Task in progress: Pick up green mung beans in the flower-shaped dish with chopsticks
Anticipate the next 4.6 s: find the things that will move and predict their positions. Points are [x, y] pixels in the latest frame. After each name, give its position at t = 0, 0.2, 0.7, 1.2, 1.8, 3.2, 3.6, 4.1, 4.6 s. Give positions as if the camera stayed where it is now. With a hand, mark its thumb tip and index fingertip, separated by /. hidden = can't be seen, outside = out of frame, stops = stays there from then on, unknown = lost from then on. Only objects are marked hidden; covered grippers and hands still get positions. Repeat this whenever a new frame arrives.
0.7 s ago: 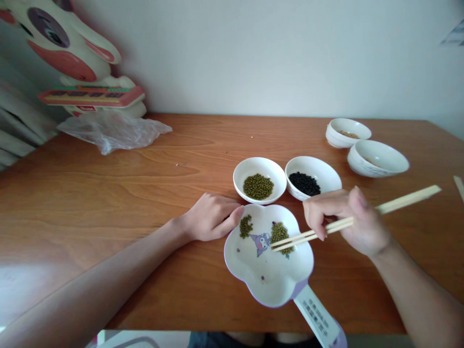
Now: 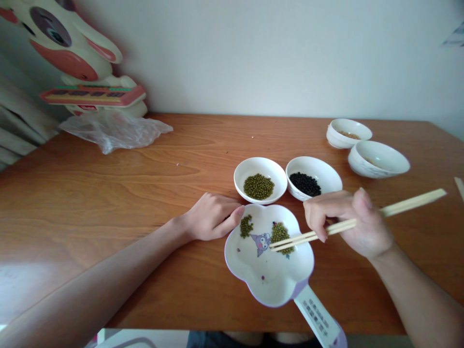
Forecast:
pair of wooden chopsticks: [358, 220] [357, 220] [360, 221] [360, 220] [347, 224] [374, 212] [365, 216] [355, 220] [353, 221]
right hand: [364, 191]/[330, 247] [360, 193]/[328, 249] [364, 195]/[331, 249] [357, 195]/[330, 249] [352, 199]/[318, 251] [386, 175]/[339, 236] [369, 185]/[332, 242] [365, 190]/[326, 245] [363, 190]/[321, 245]

